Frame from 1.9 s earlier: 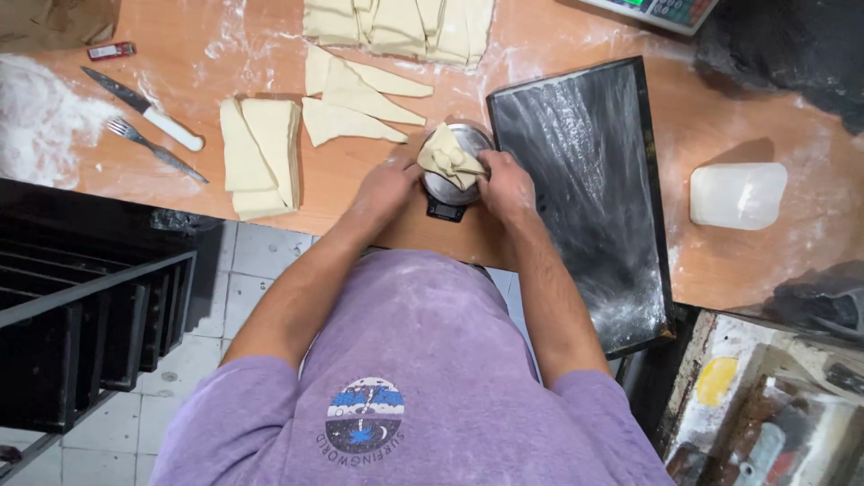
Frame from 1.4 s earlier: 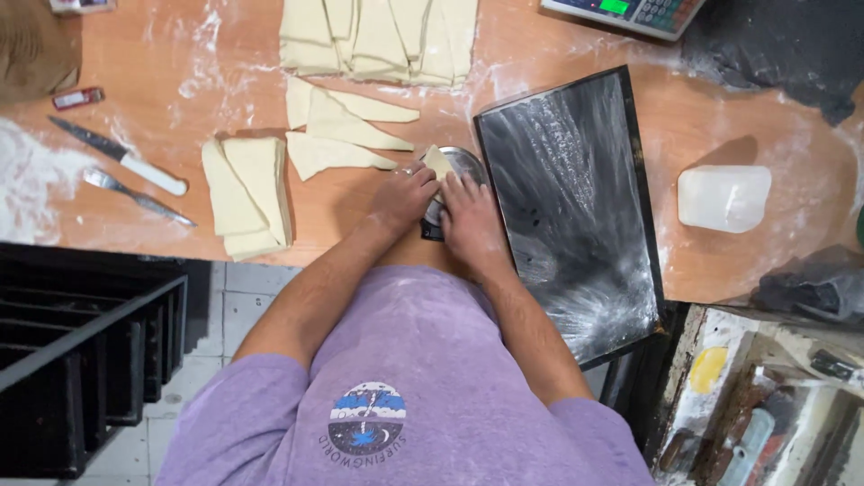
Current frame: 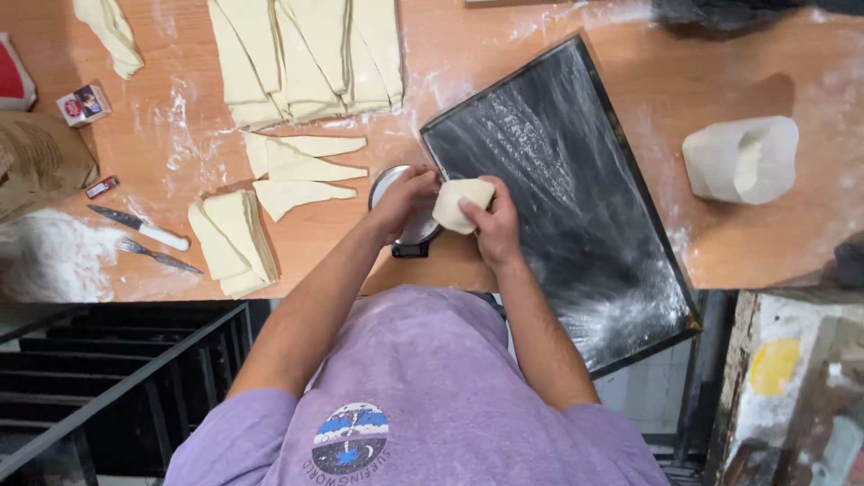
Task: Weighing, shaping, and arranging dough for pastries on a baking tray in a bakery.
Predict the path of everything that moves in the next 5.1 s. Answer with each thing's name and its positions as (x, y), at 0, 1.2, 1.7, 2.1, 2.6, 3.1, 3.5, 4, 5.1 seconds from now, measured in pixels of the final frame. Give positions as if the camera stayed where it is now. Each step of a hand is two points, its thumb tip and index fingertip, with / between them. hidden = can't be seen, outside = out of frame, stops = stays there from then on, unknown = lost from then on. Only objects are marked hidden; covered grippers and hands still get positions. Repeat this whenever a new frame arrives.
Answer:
dough triangle: (462, 204) (454, 147) stops
dough triangle: (236, 227) (236, 227) (236, 227) (230, 254) (153, 248) (314, 270) (406, 227) (372, 222) (372, 222)
small dough scrap: hidden (348, 240) (348, 240) (348, 240) (348, 240) (345, 245) (342, 248) (339, 253) (414, 210)
left hand: (429, 169)/(442, 181) (287, 244)/(287, 236) (238, 311)/(240, 302) (212, 280)/(213, 272) (167, 258)/(117, 222) (317, 224)/(317, 236) (384, 184)/(370, 181) (337, 264)/(333, 244) (323, 275)/(326, 269)
right hand: (461, 204)/(474, 185) (346, 181)/(341, 169) (238, 209)/(231, 186) (248, 253)/(235, 239) (195, 239)/(178, 216) (317, 265)/(324, 267) (463, 245)/(472, 243) (415, 243)/(432, 244) (386, 302)/(387, 289)

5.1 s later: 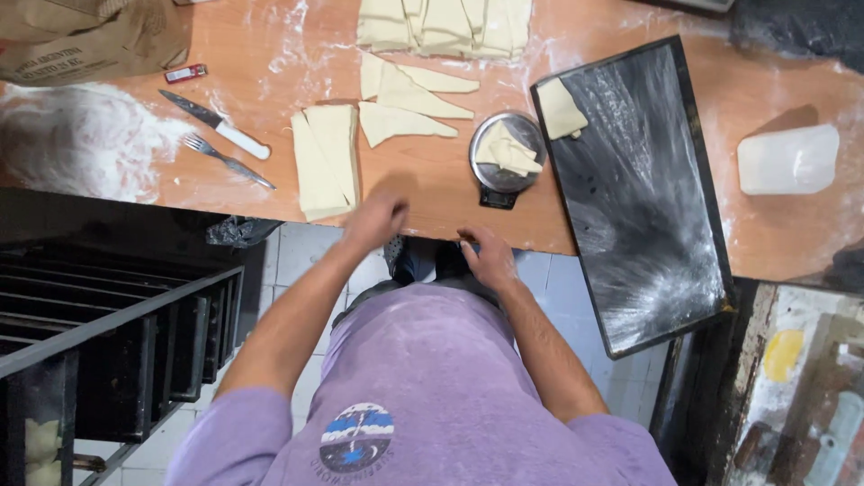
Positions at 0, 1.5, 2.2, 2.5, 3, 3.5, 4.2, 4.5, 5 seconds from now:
dough triangle: (505, 151) (505, 151) (505, 151) (505, 151) (516, 145) (536, 152) (536, 165) (538, 168) (578, 179)
dough offcut: (398, 124) (391, 165) (404, 165) (404, 164) (418, 181) stops
left hand: (404, 210)/(403, 205) (427, 209)/(425, 188) (427, 207)/(429, 197) (425, 202)/(427, 187) (491, 163)/(494, 151) (507, 149)/(502, 127) (501, 171)/(506, 148) (502, 143)/(511, 116) (570, 168)/(565, 169)
right hand: (464, 243)/(463, 232) (488, 193)/(498, 165) (440, 254)/(439, 242) (469, 243)/(469, 233) (523, 178)/(526, 171) (538, 185)/(541, 171) (556, 198)/(561, 193) (561, 208)/(566, 199) (577, 178)/(577, 167)

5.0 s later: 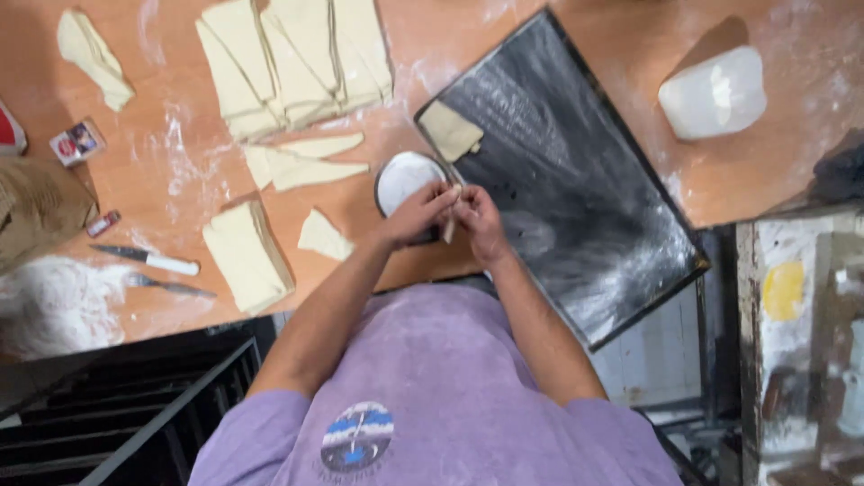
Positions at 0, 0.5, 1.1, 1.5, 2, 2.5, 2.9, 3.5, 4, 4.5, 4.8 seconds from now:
dough triangle: (452, 211) (463, 175) (429, 157) (468, 140) stops
dough triangle: hidden hidden hidden hidden (259, 244) (248, 243) (270, 274) (259, 265) stops
left hand: (450, 199)/(453, 197) (455, 165)/(446, 132) (347, 226)/(340, 215) (298, 314)/(292, 305) (257, 312)/(252, 302) (242, 262)/(230, 251) (251, 255)/(264, 256) (257, 269)/(258, 263) (259, 268)/(261, 260) (262, 267)/(268, 258) (260, 266)/(262, 261)
right hand: (460, 206)/(459, 194) (468, 187)/(483, 174) (433, 180)/(462, 160) (281, 240)/(272, 212) (259, 235)/(258, 211) (257, 235)/(260, 213) (265, 281)/(251, 271) (263, 265)/(260, 252) (269, 263)/(266, 255) (278, 241)/(278, 234) (282, 242)/(284, 234)

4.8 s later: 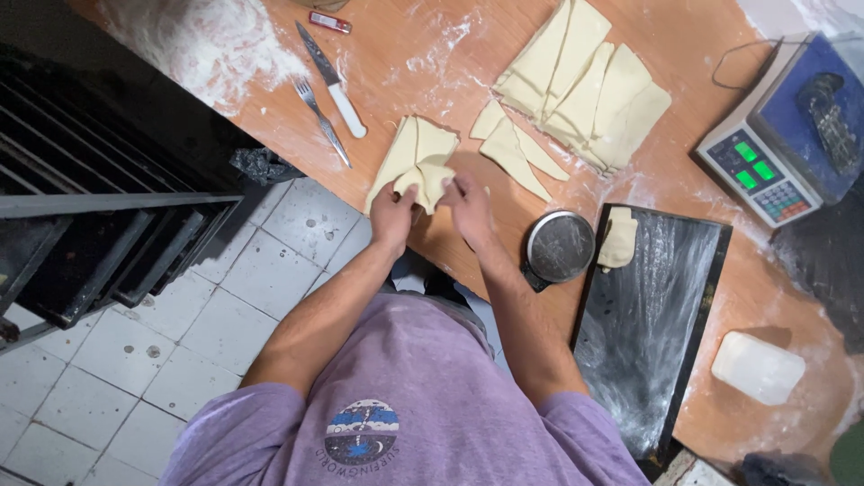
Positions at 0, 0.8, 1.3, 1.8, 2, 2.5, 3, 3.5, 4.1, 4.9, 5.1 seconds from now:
dough triangle: (421, 186) (475, 234) (612, 270) (613, 262) (603, 266) (617, 271) stops
dough triangle: (439, 178) (488, 187) stops
dough offcut: (477, 219) (477, 219) (477, 219) (498, 208) (482, 212) (514, 307) (510, 327) (541, 339) (497, 319) (511, 337) (511, 341)
left hand: (415, 186)/(413, 181) (472, 192)/(459, 198) (571, 223)/(558, 212) (468, 236)/(483, 223) (459, 237)/(465, 228) (500, 275)/(494, 259) (499, 283)/(494, 277) (505, 326)/(498, 326) (479, 306)/(487, 288) (495, 334)/(487, 322) (497, 336)/(489, 323)
right hand: (444, 184)/(443, 177) (464, 227)/(458, 231) (604, 313)/(603, 316) (579, 266)/(572, 259) (569, 271)/(575, 258) (506, 286)/(506, 280) (502, 322)/(504, 306) (531, 307)/(528, 299) (579, 254)/(589, 240) (498, 325)/(497, 318) (497, 329)/(497, 322)

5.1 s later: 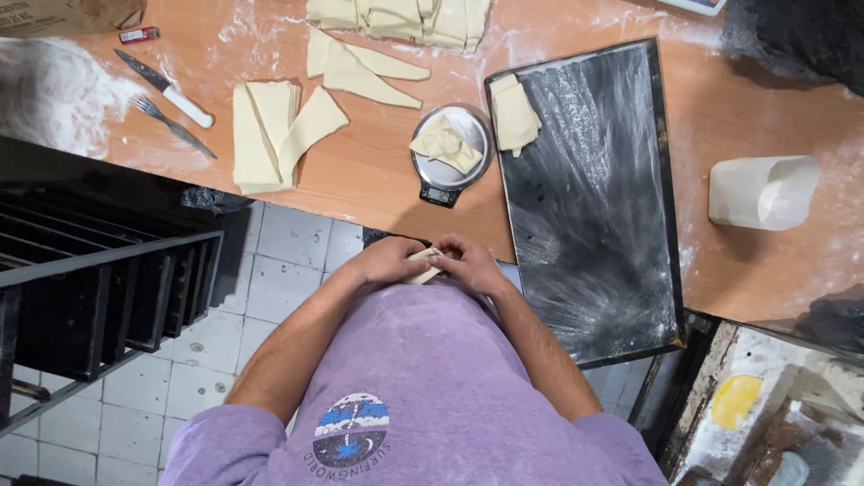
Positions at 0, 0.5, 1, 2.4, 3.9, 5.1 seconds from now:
dough triangle: (444, 144) (444, 144) (444, 144) (444, 144) (436, 167) (454, 165)
dough offcut: (425, 265) (426, 263) (398, 260) (398, 247) (358, 191) (358, 191)
left hand: (428, 266)/(426, 258) (428, 267)/(433, 266) (402, 262)/(400, 248) (399, 256)/(407, 241) (431, 192)/(449, 177) (445, 203)/(466, 175)
right hand: (432, 259)/(436, 253) (428, 238)/(434, 229) (463, 164)/(456, 149) (468, 199)/(474, 189) (454, 210)/(460, 179) (466, 212)/(465, 192)

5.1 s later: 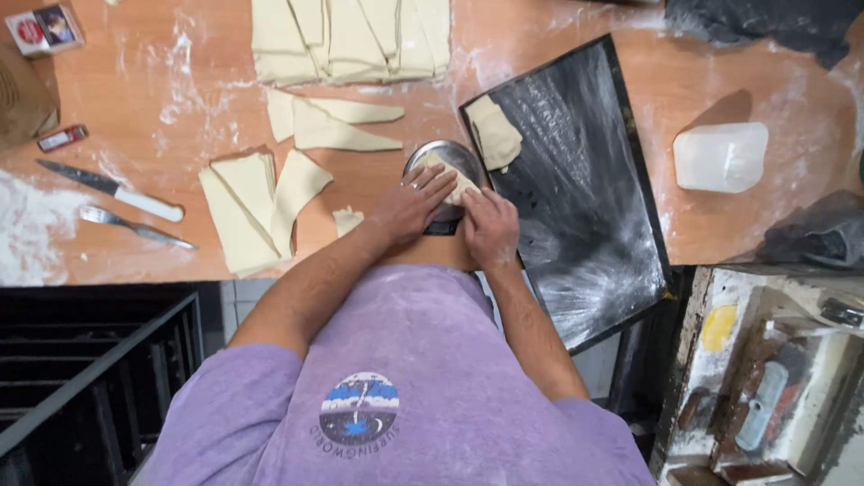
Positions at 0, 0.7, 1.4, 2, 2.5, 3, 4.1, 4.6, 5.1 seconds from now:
dough triangle: (448, 180) (458, 197) (472, 183) (556, 164) (551, 125) (516, 142) stops
dough triangle: (296, 189) (296, 189) (296, 189) (296, 189) (296, 189) (296, 189) (425, 229) (438, 177) (434, 180)
dough offcut: (347, 220) (347, 220) (347, 220) (347, 220) (347, 220) (347, 220) (347, 220) (347, 220) (363, 238)
left hand: (440, 214)/(455, 184) (425, 198)/(435, 185) (436, 174)/(434, 155) (523, 152)/(521, 132) (513, 121)/(508, 99) (353, 257)/(350, 267) (420, 188)/(406, 190) (419, 168)/(409, 150) (358, 236)/(350, 226)
right hand: (462, 219)/(457, 200) (476, 226)/(491, 195) (526, 203)/(518, 198) (554, 174)/(546, 161) (511, 168)/(525, 142) (354, 180)/(353, 158) (438, 247)/(433, 242) (474, 194)/(466, 197) (425, 251)/(429, 240)

